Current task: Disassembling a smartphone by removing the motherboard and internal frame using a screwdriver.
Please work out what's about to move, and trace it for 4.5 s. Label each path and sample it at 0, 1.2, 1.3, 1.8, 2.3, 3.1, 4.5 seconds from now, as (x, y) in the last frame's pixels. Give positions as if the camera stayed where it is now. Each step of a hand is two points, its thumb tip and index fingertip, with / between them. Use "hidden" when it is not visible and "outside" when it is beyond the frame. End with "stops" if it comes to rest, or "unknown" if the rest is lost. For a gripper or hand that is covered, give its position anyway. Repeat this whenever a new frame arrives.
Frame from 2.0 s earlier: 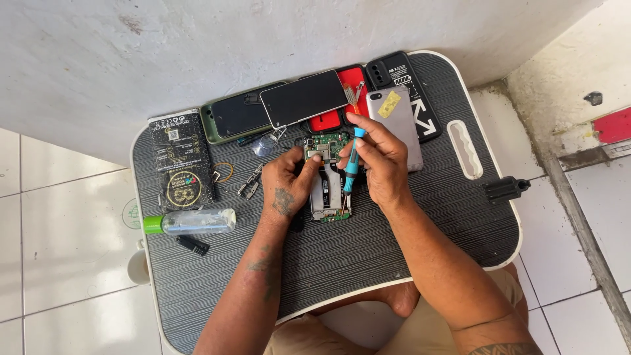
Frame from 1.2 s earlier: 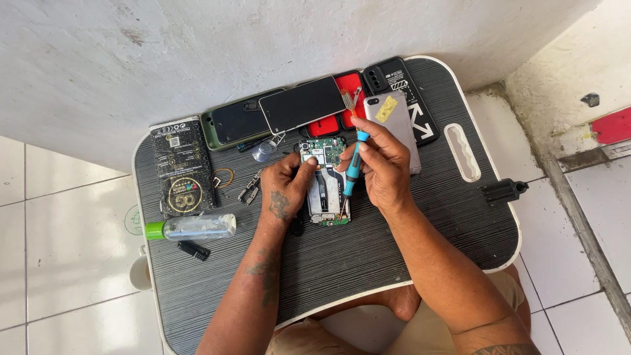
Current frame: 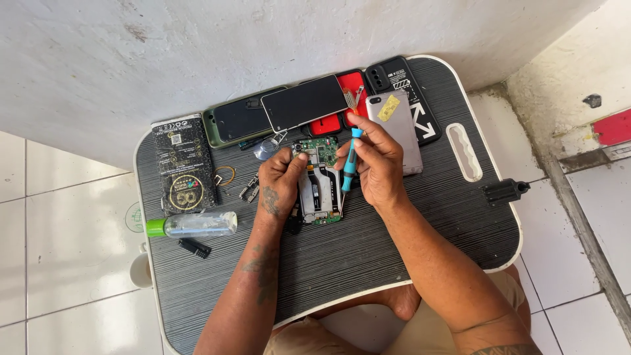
teal screwdriver: (350, 167) (356, 186) (356, 186) (355, 186) (352, 187) (353, 188) (354, 170)
left hand: (301, 154)/(295, 177) (315, 164)/(309, 153) (311, 163)/(308, 152) (308, 165)/(308, 153) (315, 168)/(308, 150) (308, 161)/(297, 130) (305, 164)/(303, 140)
right hand: (356, 142)/(353, 116) (335, 150)/(339, 160) (336, 150)/(339, 158) (336, 151)/(338, 158) (332, 152)/(336, 164) (332, 153)/(339, 167) (350, 144)/(340, 137)

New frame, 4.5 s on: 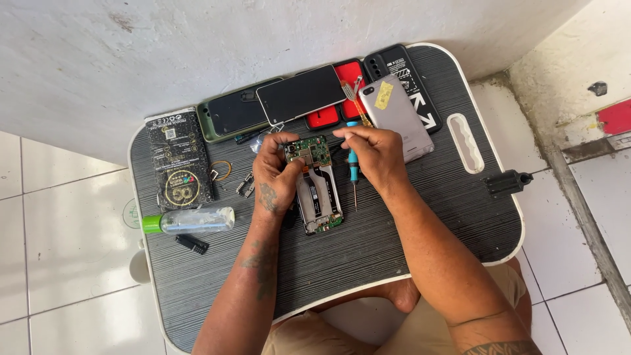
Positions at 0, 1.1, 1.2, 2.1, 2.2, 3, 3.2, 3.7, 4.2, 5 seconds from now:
opened smartphone with exposed circuit boards: (314, 185) (313, 185) (313, 185) (318, 189) (320, 191) (326, 208) (326, 209) (328, 209) (336, 208) (337, 206)
left hand: (302, 157)/(300, 134) (301, 158)/(297, 133) (301, 158)/(299, 134) (303, 165)/(303, 143) (304, 167)/(304, 145) (322, 176)/(321, 162) (325, 177)/(321, 162) (327, 179)/(319, 164) (326, 178)/(312, 168) (323, 178)/(312, 167)
right hand: (349, 137)/(338, 130) (344, 138)/(332, 133) (344, 138)/(331, 133) (355, 128)/(340, 123) (353, 130)/(341, 123) (360, 127)/(348, 121) (361, 128)/(349, 121) (359, 128)/(348, 121) (360, 127)/(348, 119) (353, 150)/(342, 127)

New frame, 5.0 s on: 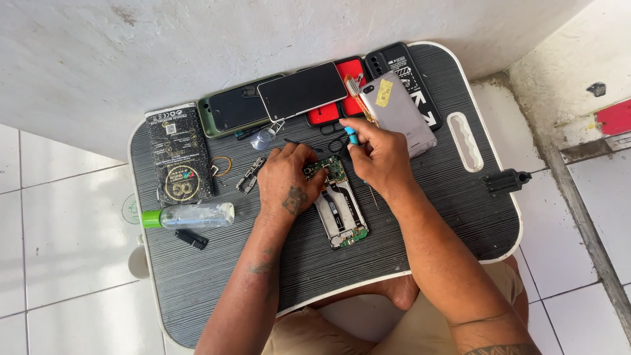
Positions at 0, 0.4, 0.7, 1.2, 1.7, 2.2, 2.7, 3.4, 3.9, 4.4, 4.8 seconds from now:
teal screwdriver: (361, 160) (348, 180) (350, 192) (358, 219) stops
black plastic inner frame cover: hidden hidden hidden hidden hidden hidden (290, 210) (295, 196) (284, 189) (279, 184) (287, 182)
left hand: (323, 175)/(312, 164) (322, 173)/(311, 163) (322, 171)/(312, 161) (323, 170)/(315, 161) (323, 167)/(316, 160) (320, 164)/(317, 158) (293, 155)/(306, 147) (304, 204)/(298, 178) (287, 193)/(288, 176) (277, 180)/(276, 165) (284, 187)/(281, 168)
right hand: (354, 148)/(342, 124) (347, 154)/(335, 133) (348, 156)/(335, 142) (346, 157)/(336, 147) (339, 156)/(332, 144) (335, 156)/(329, 151) stops

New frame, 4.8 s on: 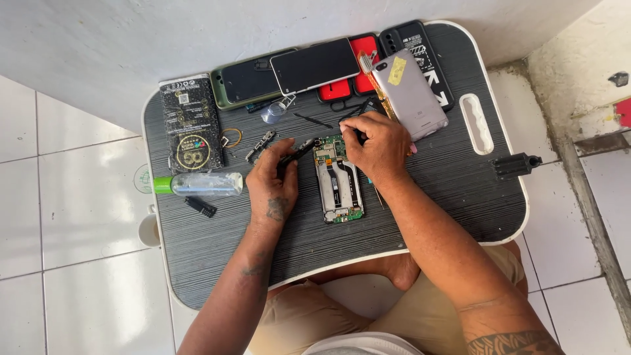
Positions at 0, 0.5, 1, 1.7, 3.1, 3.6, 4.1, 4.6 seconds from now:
opened smartphone with exposed circuit boards: (338, 179) (338, 179) (340, 178) (339, 175) (355, 114) (340, 98) (329, 97) (325, 119)
left hand: (293, 161)/(292, 141) (298, 158)/(297, 148) (351, 231)/(336, 146) (348, 225)/(327, 142) (321, 166)/(289, 126) (316, 132)/(287, 111) (292, 106)/(278, 87) (293, 103)/(281, 79)
right hand: (345, 128)/(342, 124) (346, 128)/(341, 123) (340, 132)/(340, 129) (341, 129)/(342, 127) (394, 95)/(405, 69) (383, 104)/(410, 75) (356, 120)/(387, 76) (345, 126)/(345, 94)

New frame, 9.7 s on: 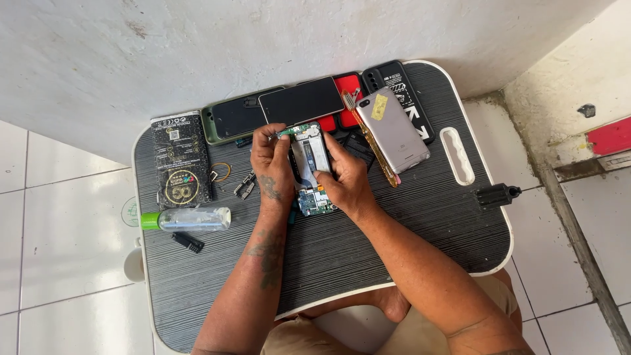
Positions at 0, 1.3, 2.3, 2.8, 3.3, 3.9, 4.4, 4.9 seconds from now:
left hand: (288, 140)/(288, 129) (289, 137)/(279, 121) stops

